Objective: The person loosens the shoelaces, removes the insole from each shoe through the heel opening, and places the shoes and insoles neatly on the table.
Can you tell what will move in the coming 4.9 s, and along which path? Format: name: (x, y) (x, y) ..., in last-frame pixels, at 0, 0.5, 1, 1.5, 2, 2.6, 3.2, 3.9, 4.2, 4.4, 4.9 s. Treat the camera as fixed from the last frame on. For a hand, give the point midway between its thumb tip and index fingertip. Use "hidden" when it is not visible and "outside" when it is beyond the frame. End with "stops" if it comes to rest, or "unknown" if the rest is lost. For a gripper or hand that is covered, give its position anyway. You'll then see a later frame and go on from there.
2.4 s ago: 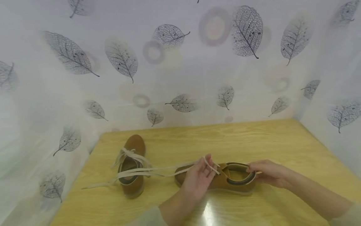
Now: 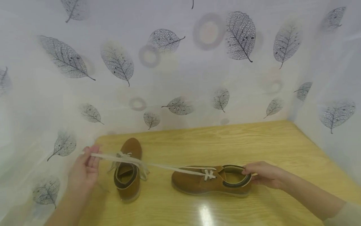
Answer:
long untied cream shoelace: (152, 165) (152, 173) (153, 180) stops
right hand: (242, 175) (243, 175) (242, 174) (241, 175) (241, 174) (242, 175) (242, 174) (241, 175) (242, 175) (242, 173) (236, 168)

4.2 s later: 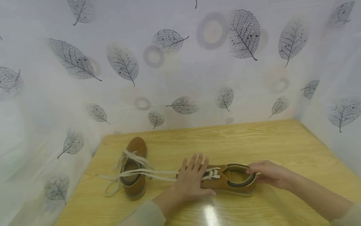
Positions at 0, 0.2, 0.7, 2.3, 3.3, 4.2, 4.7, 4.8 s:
tan insole: hidden hidden hidden hidden (238, 172) (247, 169) (242, 169) (249, 167)
right hand: (247, 174) (247, 172) (241, 167) (236, 181) (234, 167) (251, 164) (238, 172) (239, 178)

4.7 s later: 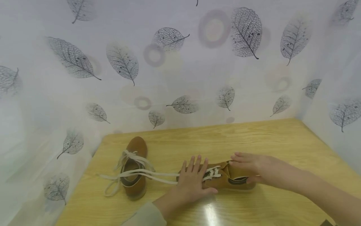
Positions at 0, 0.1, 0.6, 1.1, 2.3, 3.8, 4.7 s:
tan insole: (244, 169) (250, 167) (252, 167) (255, 165) (260, 159) (298, 160) (292, 169)
right hand: (240, 172) (241, 178) (248, 176) (259, 170) (251, 172) (307, 163) (296, 174)

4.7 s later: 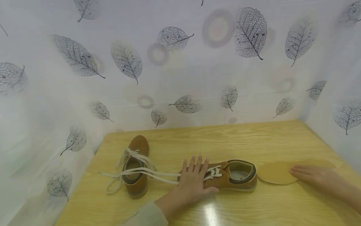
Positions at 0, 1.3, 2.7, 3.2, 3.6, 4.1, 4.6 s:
brown leather shoe with untied laces: (218, 176) (218, 176) (218, 177) (213, 173) (211, 172) (210, 163) (212, 156)
tan insole: (296, 171) (290, 168) (282, 169) stops
left hand: (213, 174) (217, 172) (242, 182) (234, 178) (229, 175) (221, 170) (220, 162)
right hand: (299, 176) (288, 167) (238, 164) (232, 160) (231, 158) (230, 156) (232, 152)

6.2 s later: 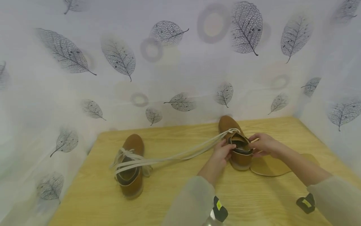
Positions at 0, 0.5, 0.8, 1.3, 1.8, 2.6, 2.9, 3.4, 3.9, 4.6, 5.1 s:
brown leather shoe with tied laces: (130, 166) (130, 166) (130, 166) (130, 166) (130, 166) (130, 166) (130, 166) (131, 166) (136, 163) (142, 167) (146, 166)
left hand: (233, 143) (226, 148) (219, 150) (189, 143) (152, 136) (117, 153) (120, 155) (123, 158) (128, 158) (133, 160) (137, 160)
right hand: (249, 145) (248, 142) (242, 140) (223, 144) (200, 152) (155, 177) (144, 186) (135, 182) (143, 175) (148, 171) (152, 175)

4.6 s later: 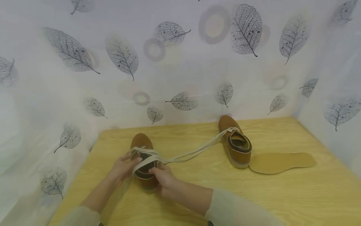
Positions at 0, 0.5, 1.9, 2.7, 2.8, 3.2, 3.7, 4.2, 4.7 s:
brown leather shoe with tied laces: (144, 162) (149, 162) (157, 174) (167, 179) (169, 179) (177, 180) (190, 181) (195, 181) (198, 183)
left hand: (135, 157) (139, 158) (154, 164) (163, 177) (165, 177) (176, 179) (189, 180) (195, 180) (210, 173)
right hand: (150, 167) (153, 172) (171, 180) (192, 175) (194, 174) (204, 172) (219, 173) (226, 175) (226, 174)

